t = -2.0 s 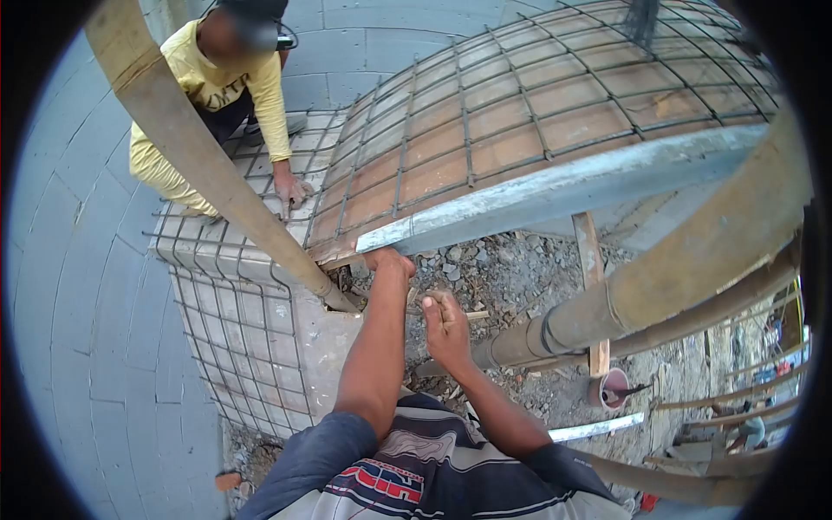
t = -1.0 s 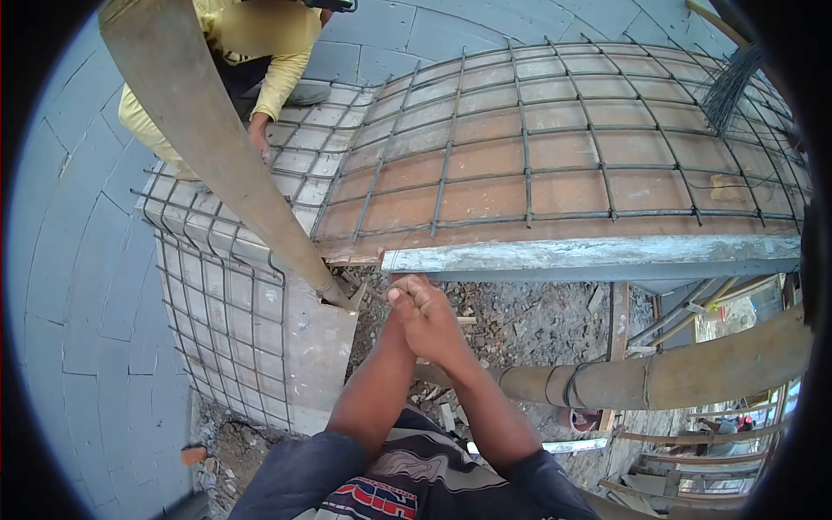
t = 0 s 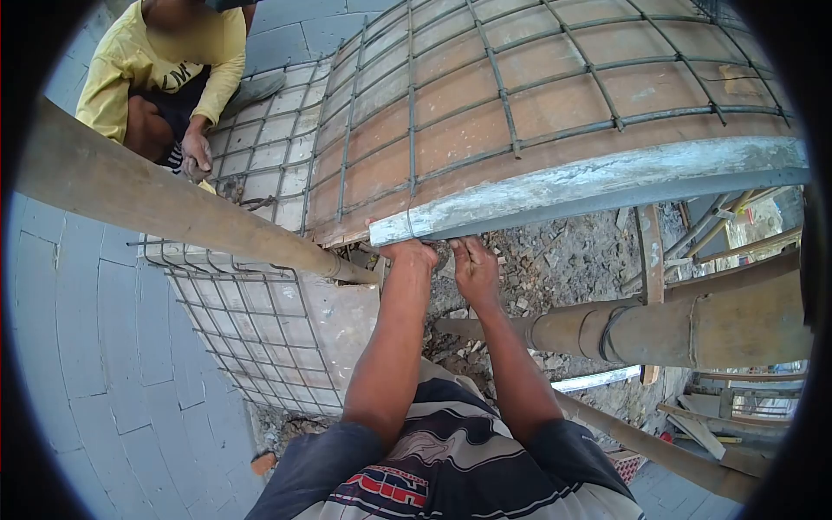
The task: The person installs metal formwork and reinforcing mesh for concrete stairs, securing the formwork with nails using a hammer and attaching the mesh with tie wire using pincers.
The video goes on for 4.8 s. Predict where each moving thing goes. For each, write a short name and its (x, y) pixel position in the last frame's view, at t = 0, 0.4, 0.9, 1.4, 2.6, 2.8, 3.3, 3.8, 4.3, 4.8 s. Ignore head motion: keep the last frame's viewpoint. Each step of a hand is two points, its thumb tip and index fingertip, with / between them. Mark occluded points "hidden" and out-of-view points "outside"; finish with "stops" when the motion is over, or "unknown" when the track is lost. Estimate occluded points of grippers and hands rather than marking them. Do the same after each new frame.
thin tie wire: (412, 227) (410, 231) (410, 242) (411, 237) (406, 236) (403, 239) (406, 236) (412, 235) stops
left hand: (364, 218)/(399, 207) (364, 216)/(397, 216) (386, 241)/(379, 240) (394, 225)/(374, 218) (393, 227)/(386, 216) (393, 227)/(389, 213) (395, 229)/(390, 223) (395, 229)/(390, 222) (394, 258)/(398, 262) (414, 242)/(424, 247)
right hand: (458, 243)/(455, 238) (429, 254)/(430, 253) (428, 252)/(430, 253) (419, 260)/(421, 269) (460, 246)/(461, 240) (449, 243)/(448, 236) (421, 254)/(417, 266) (434, 256)/(435, 267) (462, 242)/(461, 246) (420, 275)/(417, 286)

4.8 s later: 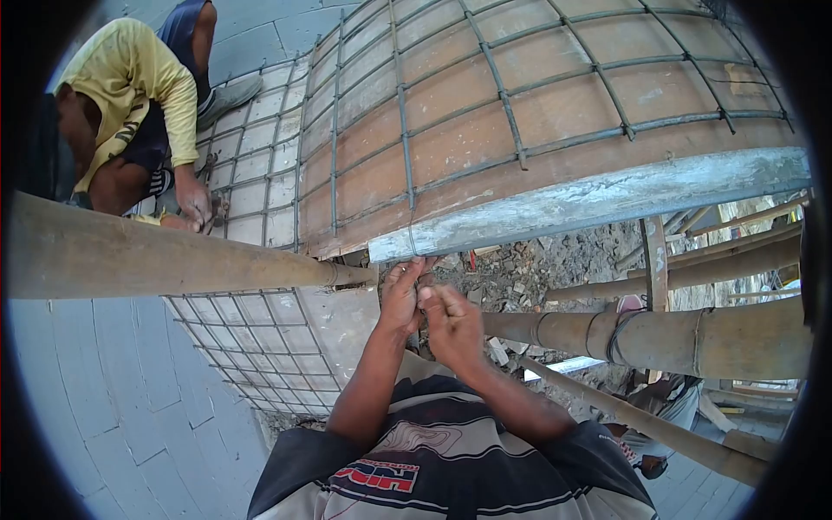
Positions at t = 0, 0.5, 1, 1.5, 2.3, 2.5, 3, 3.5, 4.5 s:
right hand: (426, 292)/(423, 301) (485, 243)/(481, 243) (447, 249)/(441, 246) (419, 258)/(417, 261) (439, 267)/(441, 259) (443, 250)/(441, 254) (447, 259)/(440, 265) (427, 262)/(422, 262) (467, 256)/(467, 266)

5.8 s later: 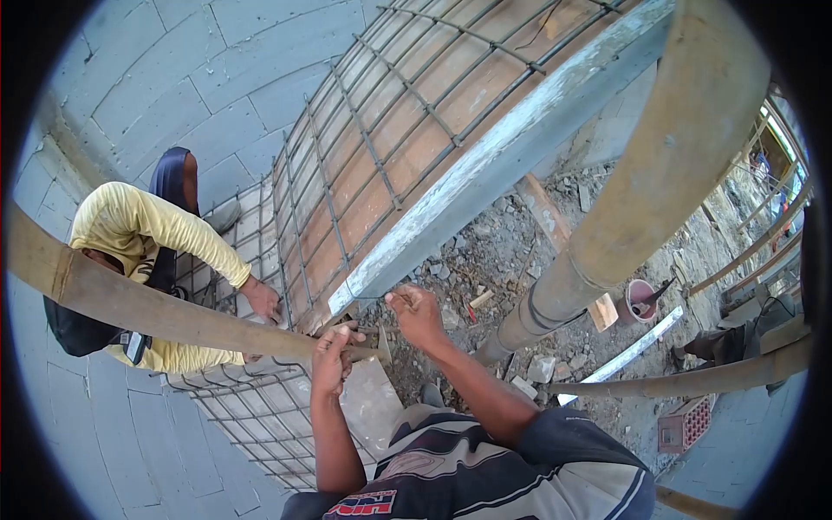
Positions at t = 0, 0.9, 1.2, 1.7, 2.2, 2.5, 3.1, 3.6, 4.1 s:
long metal formwork channel: (501, 159) (501, 159) (490, 179) (476, 174) (475, 183) (468, 188) (459, 256) stops
thin tie wire: (361, 298) (353, 294) (356, 292) (357, 286) (364, 284) (367, 287) (361, 288) (338, 294) (338, 294)
left hand: (343, 327)/(354, 323) (363, 340)/(368, 341) (352, 317)/(328, 303) (352, 304)/(336, 276) (345, 309)/(339, 273) (351, 309)/(339, 272) (385, 308)/(388, 309) (384, 299)/(390, 302) (383, 292)/(385, 291)
right hand: (388, 296)/(390, 298) (375, 308)/(374, 318) (377, 302)/(377, 310) (380, 302)/(379, 303) (385, 297)/(385, 305) (388, 297)/(388, 304) (414, 294)/(418, 292) (436, 337)/(447, 324) (463, 384)/(466, 382)

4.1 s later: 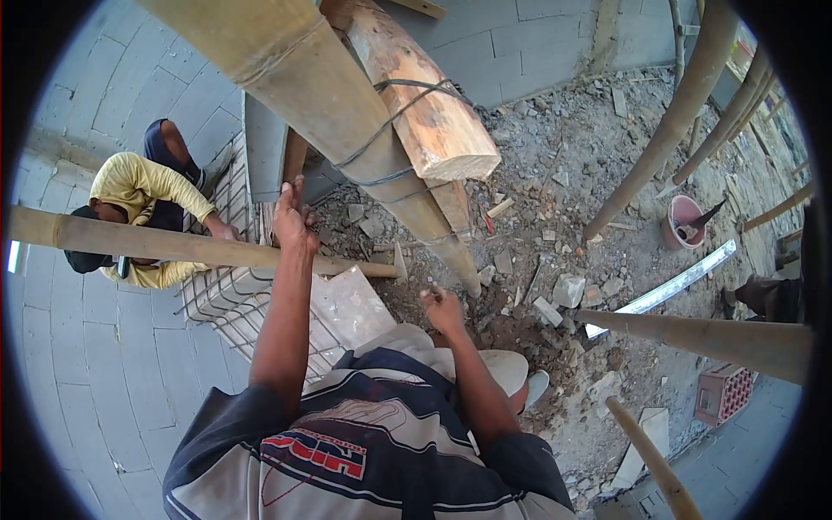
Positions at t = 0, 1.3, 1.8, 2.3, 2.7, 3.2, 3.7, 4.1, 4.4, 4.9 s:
claw hammer: (533, 278) (533, 278) (540, 275) (529, 345) (534, 274) hidden hidden hidden hidden hidden
small wooden wedge: (501, 207) (501, 207) (501, 207) (501, 207) (501, 207) (501, 207) (499, 208) (448, 166) (375, 145) hidden
long metal formwork channel: (264, 136) (264, 136) (264, 136) (264, 136) (264, 136) (264, 136) (264, 136) (264, 136) (277, 126) (276, 78)
left hand: (286, 184)/(293, 184) (467, 398)/(465, 402) (449, 394)/(443, 396) (463, 359)/(460, 374) (443, 358)/(432, 366) (415, 305)/(409, 311) (392, 274)/(381, 283) (277, 200)/(235, 205) (276, 189)/(235, 187) (266, 197)/(226, 197)
right hand: (423, 292)/(433, 292) (533, 319)/(538, 326) (532, 285)/(540, 288) (526, 340)/(530, 356) (527, 286)/(535, 298) (520, 233)/(520, 232) (507, 210)/(506, 206) (447, 172)/(445, 165) (390, 143)/(388, 141) (251, 159)/(252, 155)

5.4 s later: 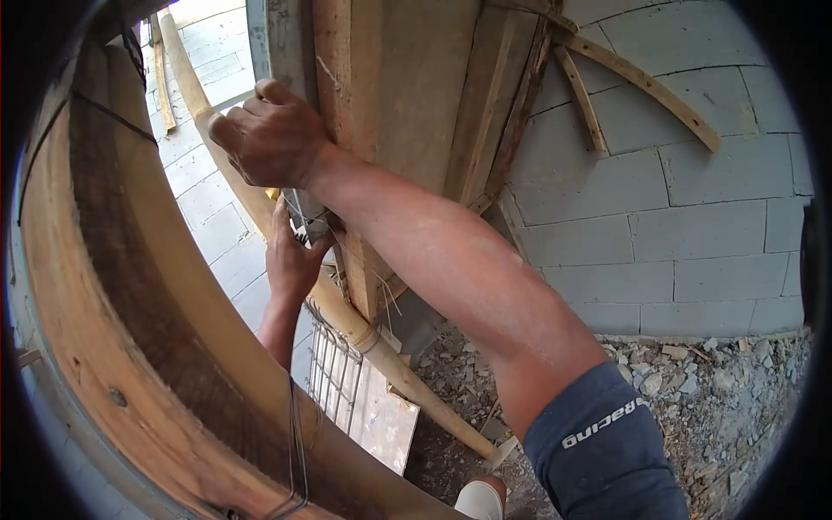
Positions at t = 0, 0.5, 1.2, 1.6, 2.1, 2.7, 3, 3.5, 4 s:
long metal formwork channel: (283, 52) (279, 51) (280, 75) (282, 78) (285, 83) (290, 96) (291, 91) (297, 91) (321, 108)
thin tie wire: (302, 217) (304, 219) (314, 220) stops
left hand: (327, 236)/(285, 196) (261, 224)/(287, 220) (263, 212)/(291, 207) (260, 217)/(291, 206) (261, 213)/(293, 206) (259, 211)/(293, 202) (260, 214)/(294, 205) (282, 221)/(299, 224) (322, 228)/(309, 220)
right hand: (231, 139)/(222, 127) (232, 138)/(227, 130) (299, 174)/(293, 173) (317, 193)/(324, 196) (324, 196)/(328, 197) (326, 205)/(331, 209) (327, 203)/(327, 203) (481, 296)/(482, 283) (556, 435)/(559, 432)

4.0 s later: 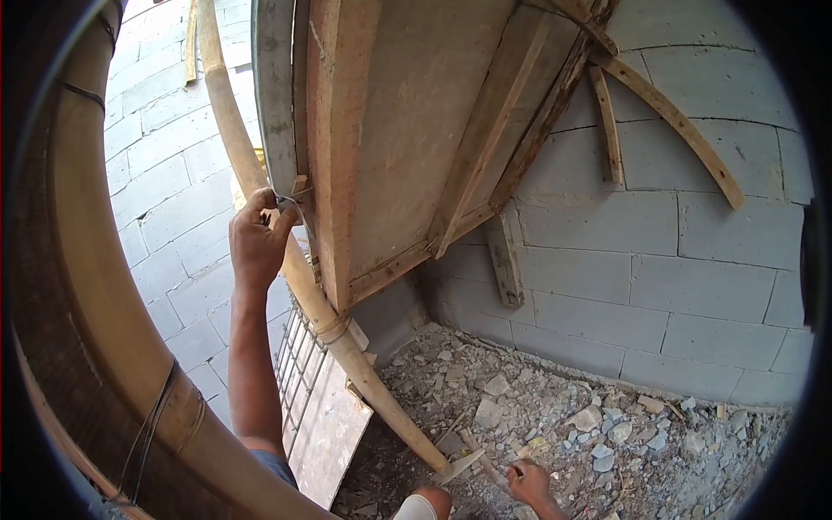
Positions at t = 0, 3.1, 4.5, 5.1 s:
claw hammer: hidden outside (246, 236) (224, 228)
long metal formwork channel: (274, 71) (254, 30) (232, 85) (218, 98)
left hand: (296, 208)/(285, 197) (300, 207)/(288, 220) (311, 213)/(294, 214) (309, 224)/(287, 215)
right hand: (509, 469)/(512, 466) outside (262, 301)/(262, 252) (245, 285)/(240, 241)

